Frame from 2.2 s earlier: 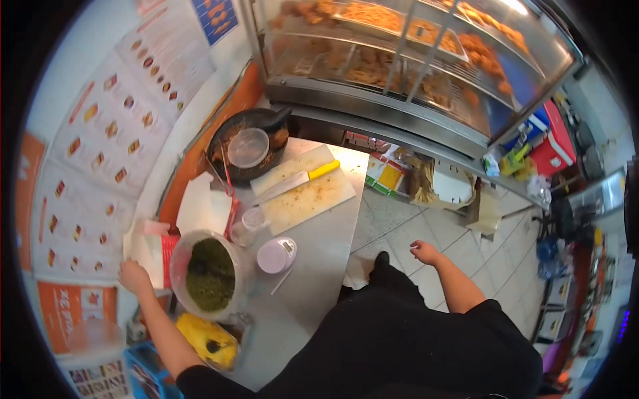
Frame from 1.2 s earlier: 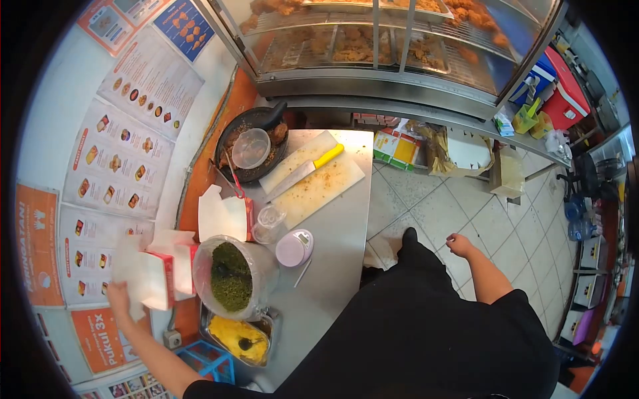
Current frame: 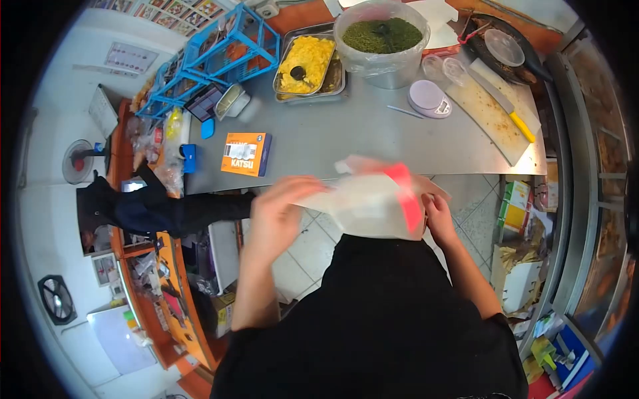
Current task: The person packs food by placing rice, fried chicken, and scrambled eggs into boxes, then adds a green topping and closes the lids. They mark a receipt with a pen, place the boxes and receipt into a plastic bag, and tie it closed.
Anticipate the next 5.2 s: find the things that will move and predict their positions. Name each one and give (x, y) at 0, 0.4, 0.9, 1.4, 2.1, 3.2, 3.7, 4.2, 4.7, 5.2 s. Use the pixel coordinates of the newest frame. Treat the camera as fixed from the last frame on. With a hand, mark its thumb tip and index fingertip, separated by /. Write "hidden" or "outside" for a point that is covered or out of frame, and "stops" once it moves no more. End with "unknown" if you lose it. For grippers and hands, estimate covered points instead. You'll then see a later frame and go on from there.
red and white paper food box: (364, 206) (292, 160) (286, 150) stops
red and white paper food box: (396, 190) (362, 145) (349, 128) (349, 128) (349, 128) (349, 128) (349, 128) (341, 133) (341, 136) (345, 123)
small clear plastic bag: (433, 68) (433, 68) (433, 68) hidden hidden hidden hidden (419, 149) (368, 125) (585, 325)
round piece of fried chicken: hidden hidden hidden hidden hidden hidden hidden (403, 149) (356, 132) (356, 132)
left hand: (303, 197)/(318, 185) (266, 147)/(265, 144) (290, 175)/(294, 165) (464, 120)/(471, 110) (477, 77)/(477, 74) (564, 173)/(573, 177) (505, 161)/(512, 158) (375, 169)/(374, 159) (349, 158)/(346, 154) (404, 157)/(406, 154)
right hand: (423, 196)/(418, 196) (396, 134)/(398, 137) (462, 88)/(467, 80) (599, 308)/(605, 320) unknown

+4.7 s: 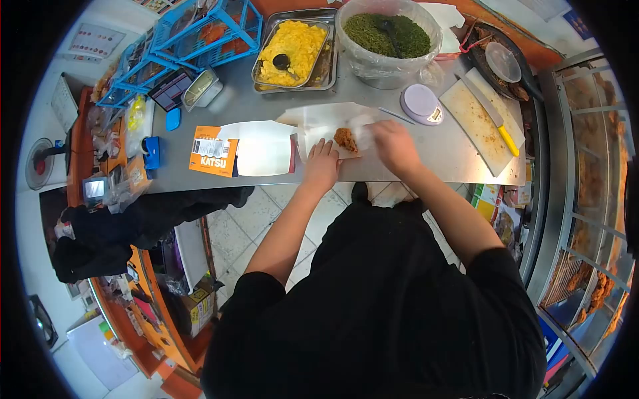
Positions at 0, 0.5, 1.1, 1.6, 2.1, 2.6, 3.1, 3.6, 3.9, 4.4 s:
red and white paper food box: (327, 135) (339, 125) (334, 127) stops
small clear plastic bag: (367, 132) (559, 322) (608, 296) (597, 290) (583, 246) (585, 251) (587, 255) (589, 260) (577, 271) (284, 157)
long piece of fried chicken: hidden hidden hidden hidden hidden hidden hidden (580, 245) (560, 257) (277, 175)
left hand: (338, 162)/(335, 157) (404, 169)/(405, 165) (541, 220)/(540, 218) (535, 208)/(533, 205) (546, 233)/(546, 230) (538, 224)/(536, 217) (518, 224)/(514, 215) (492, 206)/(491, 198) (417, 195)/(419, 187) (255, 186)/(251, 182)
right hand: (378, 138)/(369, 127) (546, 319)/(551, 321) (605, 288)/(609, 285) (588, 292)/(590, 288) (578, 249)/(579, 243) (597, 189)/(596, 188) (594, 194)/(593, 193) (581, 264)/(580, 261) (568, 281)/(571, 273) (300, 164)/(295, 154)

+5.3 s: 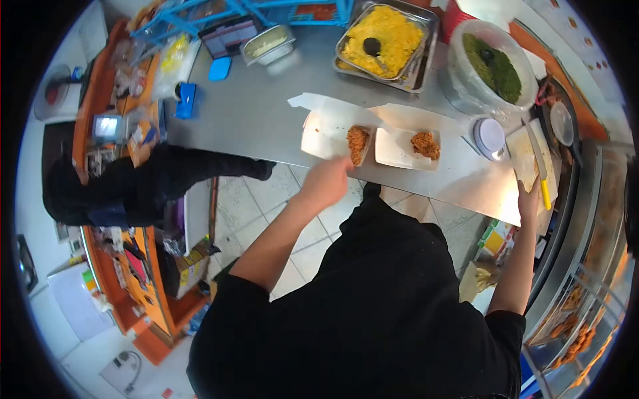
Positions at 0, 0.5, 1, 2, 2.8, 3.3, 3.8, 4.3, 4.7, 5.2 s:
blue cooler lid: hidden hidden outside outside (560, 388) (560, 388) (560, 388) (553, 398) (549, 386) outside
rice ball wrapped in white paper: hidden hidden hidden outside (532, 369) (535, 373) (538, 377) outside (438, 396) (397, 389)
left hand: (342, 171)/(348, 167) (491, 281)/(493, 274) outside outside (530, 370)/(532, 364) unknown
right hand: (526, 181)/(536, 178) (376, 353)/(374, 352) (385, 339)/(384, 336) (383, 375)/(382, 375) (397, 388)/(394, 385) unknown

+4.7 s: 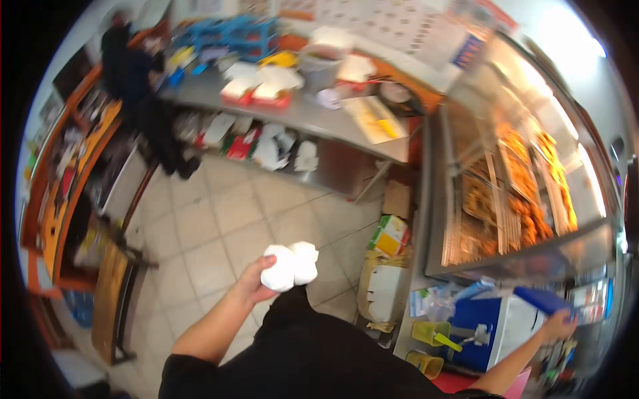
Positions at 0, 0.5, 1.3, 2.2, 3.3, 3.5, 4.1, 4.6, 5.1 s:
blue cooler lid: (544, 302) (387, 212) hidden hidden hidden hidden hidden hidden hidden
rice ball wrapped in white paper: (279, 268) (211, 196) (225, 84) (229, 84) stops
rice ball wrapped in white paper: (303, 262) (230, 185) (265, 89) hidden (269, 91) stops
black scoop with metal handle: hidden (271, 64) (271, 64) (270, 62) (283, 52) (281, 57) (279, 68) (269, 54) (254, 70)
left hand: (273, 258)/(297, 254) (204, 188)/(215, 181) (230, 75)/(225, 79) (226, 83)/(232, 76) (227, 83)/(230, 78) (228, 81)/(230, 77) (231, 80)/(233, 75) (228, 86)/(227, 79) (222, 82)/(223, 78)
right hand: (570, 308)/(576, 311) (261, 169)/(264, 168) (268, 81)/(273, 77) (267, 59)/(275, 58) (280, 51)/(283, 52) (278, 55)/(280, 57) (282, 60)/(280, 62) (271, 45)/(269, 48) (251, 66)/(250, 63)

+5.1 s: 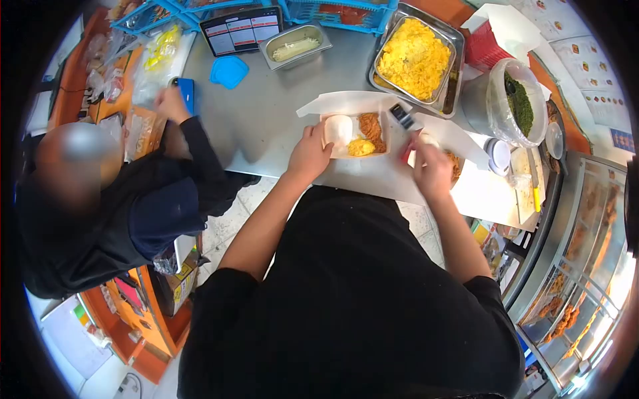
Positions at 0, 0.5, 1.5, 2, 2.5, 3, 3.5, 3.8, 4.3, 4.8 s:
black scoop with metal handle: (401, 115) (424, 38) (444, 62) (454, 168) (450, 93) (409, 72) stops
black long-handled spoon: (511, 89) (511, 89) (511, 89) (511, 89) (511, 89) (511, 92) (530, 99) (517, 91) (512, 98) (550, 132)
left hand: (332, 147)/(322, 126) (315, 181)/(293, 152) (320, 188)/(294, 150) (318, 191)/(294, 151) (318, 192)/(294, 151) (304, 187)/(291, 160) (314, 247)/(300, 243) (322, 231)/(311, 231) (325, 233)/(316, 231) (293, 211)/(288, 209)
right hand: (419, 148)/(414, 134) (434, 49)/(433, 48) (470, 76)/(467, 76) (471, 193)/(471, 182) (478, 119)/(475, 113) (523, 114)/(524, 116) (542, 119)/(540, 119) (531, 110)/(529, 110) (530, 111)/(524, 111) (560, 160)/(551, 156)

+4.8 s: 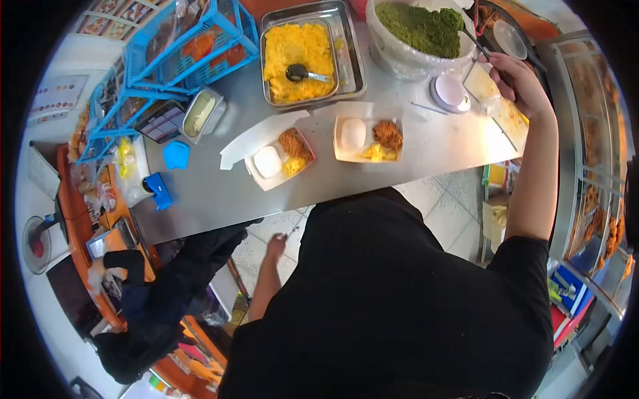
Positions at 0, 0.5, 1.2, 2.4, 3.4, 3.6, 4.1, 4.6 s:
black long-handled spoon: (466, 33) (382, 149) (361, 148) (402, 27) hidden hidden hidden hidden
left hand: (286, 237)/(283, 236) (252, 240)/(250, 238) (247, 243)/(245, 242) (256, 247)/(253, 246) (193, 177)/(199, 174) (161, 182)/(156, 178) (85, 176)/(85, 173) (78, 133)/(78, 136)
right hand: (494, 59)/(480, 61) (402, 173)/(393, 173) (378, 173)/(378, 168) (413, 33)/(410, 31) (207, 267)/(205, 258) (339, 241)/(331, 219) (372, 229)/(375, 223) (346, 230)/(349, 225)

